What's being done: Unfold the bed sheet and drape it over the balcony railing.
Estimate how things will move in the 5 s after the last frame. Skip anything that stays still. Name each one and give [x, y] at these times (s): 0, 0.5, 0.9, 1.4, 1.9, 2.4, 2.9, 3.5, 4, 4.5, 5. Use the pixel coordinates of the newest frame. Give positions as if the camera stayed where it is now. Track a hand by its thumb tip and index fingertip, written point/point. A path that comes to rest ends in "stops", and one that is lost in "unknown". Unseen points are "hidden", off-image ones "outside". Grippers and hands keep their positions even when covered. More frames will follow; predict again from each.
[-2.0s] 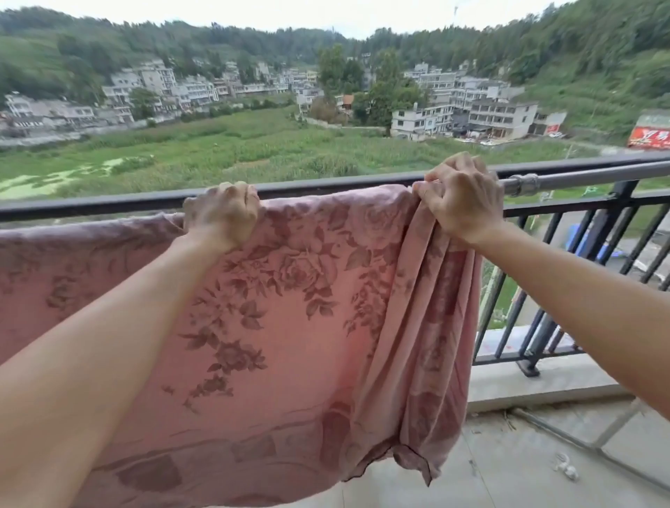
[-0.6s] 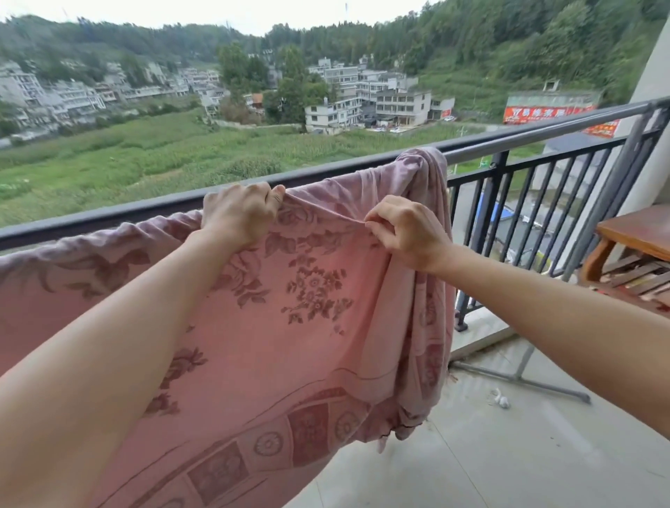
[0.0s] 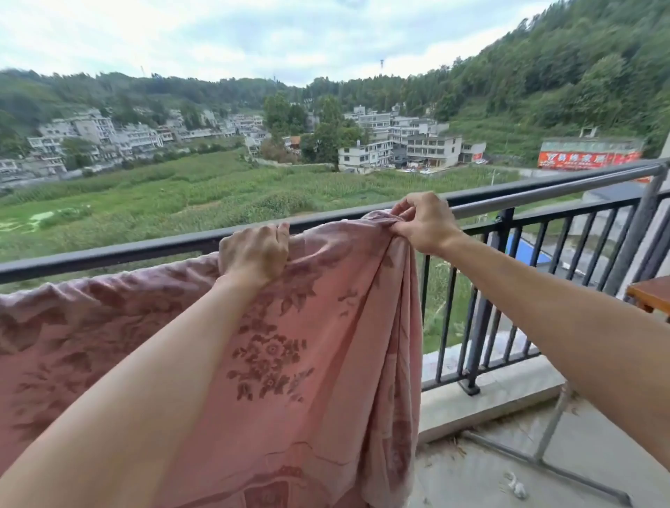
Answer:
pink floral bed sheet: [272, 372] [330, 375] [335, 382] [339, 361] [362, 360] [412, 337] [408, 358] [417, 335] [450, 320] [395, 345] [358, 354]
left hand: [283, 222]/[273, 242] [281, 221]/[265, 247] [281, 222]/[261, 244] [280, 222]/[263, 250] [335, 217]/[320, 237] [392, 204]/[368, 231] [390, 212]/[367, 224] [396, 220]/[388, 223] [426, 201]/[428, 208] [347, 214]/[339, 211] [337, 214]/[326, 233]
right hand: [388, 227]/[394, 219] [466, 195]/[469, 196] [439, 205]/[462, 205] [563, 212]/[559, 212] [492, 208]/[494, 203] [519, 167]/[510, 168] [497, 188]/[520, 197] [511, 201]/[510, 194] [465, 198]/[440, 178] [420, 227]/[412, 220] [448, 182]/[448, 182]

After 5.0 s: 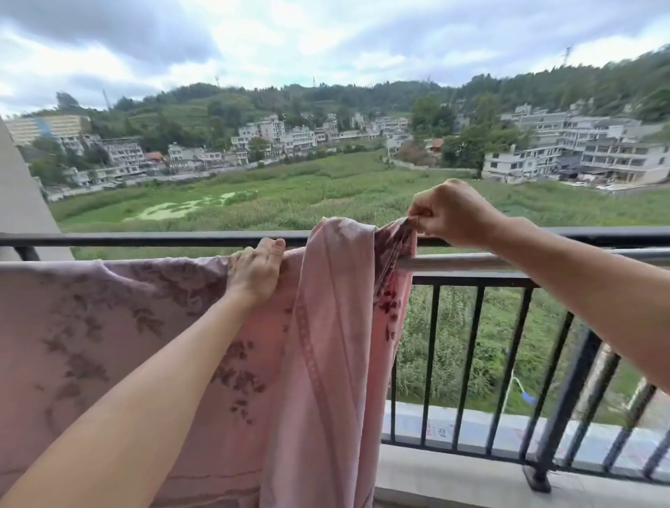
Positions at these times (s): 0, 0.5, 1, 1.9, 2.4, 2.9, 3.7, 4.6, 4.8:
pink floral bed sheet: [236, 382] [266, 392] [277, 381] [342, 396] [442, 405] [504, 424] [509, 414] [635, 396] [646, 399]
left hand: [279, 240]/[277, 256] [285, 254]/[278, 266] [332, 242]/[324, 255] [367, 243]/[350, 254] [516, 236]/[486, 251] [535, 245]/[505, 252] [587, 275]/[570, 244] outside/[665, 252] outside/[660, 248]
right hand: [411, 223]/[412, 224] [437, 272]/[443, 283] [402, 257]/[406, 264] [550, 249]/[569, 244] outside outside outside outside outside

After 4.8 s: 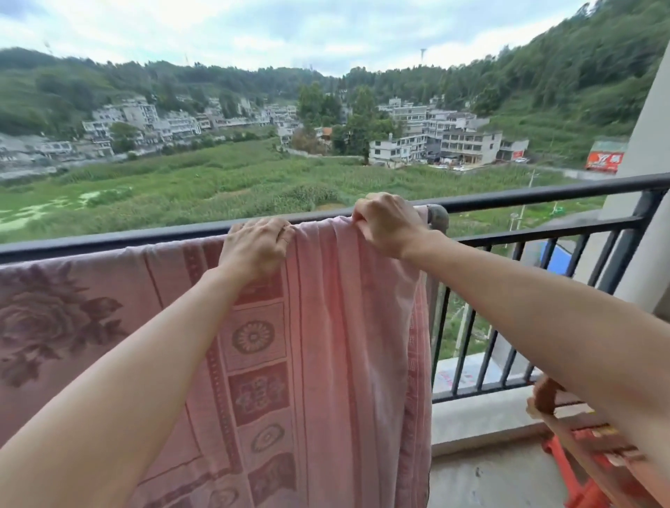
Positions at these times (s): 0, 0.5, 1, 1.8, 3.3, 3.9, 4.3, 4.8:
pink floral bed sheet: [251, 367] [285, 356] [306, 338] [335, 341] [342, 354] [301, 362] [199, 373] [129, 382]
left hand: [290, 227]/[286, 230] [315, 218]/[307, 224] [354, 214]/[339, 230] [353, 210]/[340, 225] [347, 234]/[339, 219] [234, 251]/[224, 238] [119, 252]/[121, 257] [27, 263]/[31, 264]
right hand: [363, 214]/[364, 220] [433, 201]/[447, 209] [441, 212]/[448, 210] [464, 226]/[469, 241] [469, 215]/[468, 215] [399, 197]/[395, 194] [257, 232]/[259, 224] [192, 242]/[208, 249]

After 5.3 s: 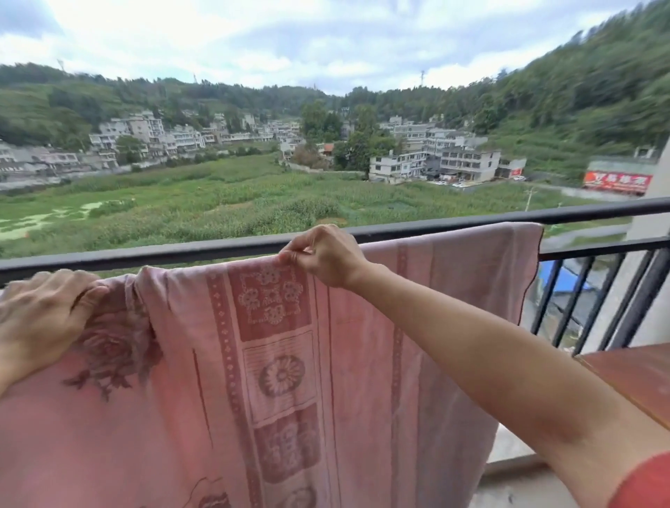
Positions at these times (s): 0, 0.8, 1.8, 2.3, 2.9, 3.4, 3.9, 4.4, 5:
pink floral bed sheet: [262, 382] [43, 442] outside outside outside outside outside outside outside
left hand: [97, 285]/[87, 296] outside outside outside outside outside outside outside outside
right hand: [281, 252]/[281, 255] [58, 268]/[93, 269] outside outside outside outside outside outside outside

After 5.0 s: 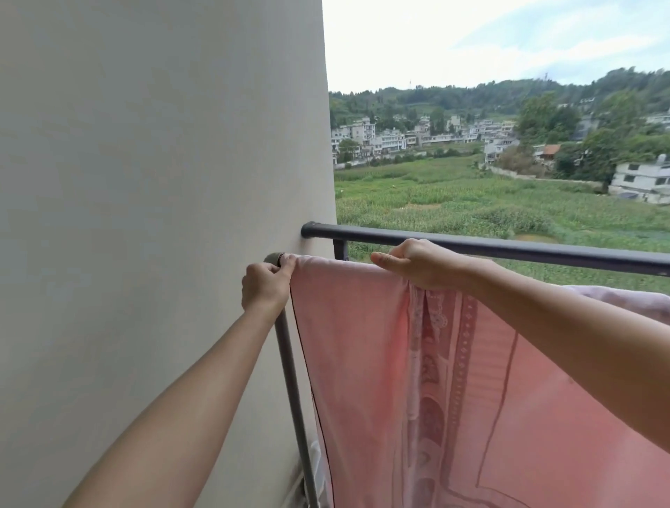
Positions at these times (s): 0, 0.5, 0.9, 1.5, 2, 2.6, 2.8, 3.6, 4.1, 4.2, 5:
pink floral bed sheet: [466, 393] [429, 391] [425, 406] [428, 439] [467, 456] [443, 456] [445, 451] [429, 452] [436, 459] [431, 449] [498, 449]
left hand: [290, 254]/[285, 286] [273, 253]/[266, 247] [233, 243]/[232, 237] [230, 250]/[236, 247] [294, 267]/[292, 251] [248, 291]/[234, 297] [243, 297]/[244, 303] [199, 349]/[205, 343] [244, 271]/[236, 264] [239, 258]/[226, 249] [453, 270]/[441, 275]
right hand: [371, 255]/[408, 269] [372, 240]/[380, 268] [382, 263]/[421, 281] [383, 276]/[404, 269] [441, 279]/[445, 268] [438, 279]/[443, 281] [418, 308]/[427, 307] [407, 329]/[415, 328] [406, 268]/[411, 264] [409, 267]/[412, 261] [571, 328]/[595, 279]

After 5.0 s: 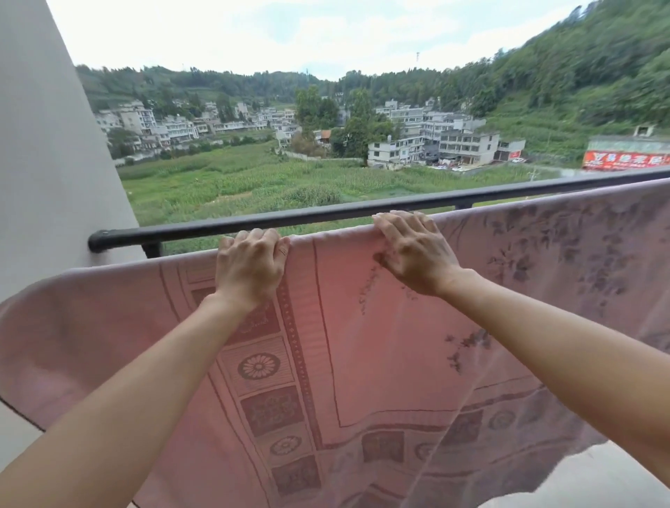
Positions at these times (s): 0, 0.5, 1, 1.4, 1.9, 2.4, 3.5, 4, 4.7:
pink floral bed sheet: [356, 361] [571, 310] [571, 310] [571, 310] [571, 310] outside outside outside outside
left hand: [286, 236]/[278, 244] [539, 214]/[526, 216] outside outside outside outside outside outside outside
right hand: [375, 255]/[379, 217] [643, 291]/[642, 275] outside outside outside outside outside outside outside

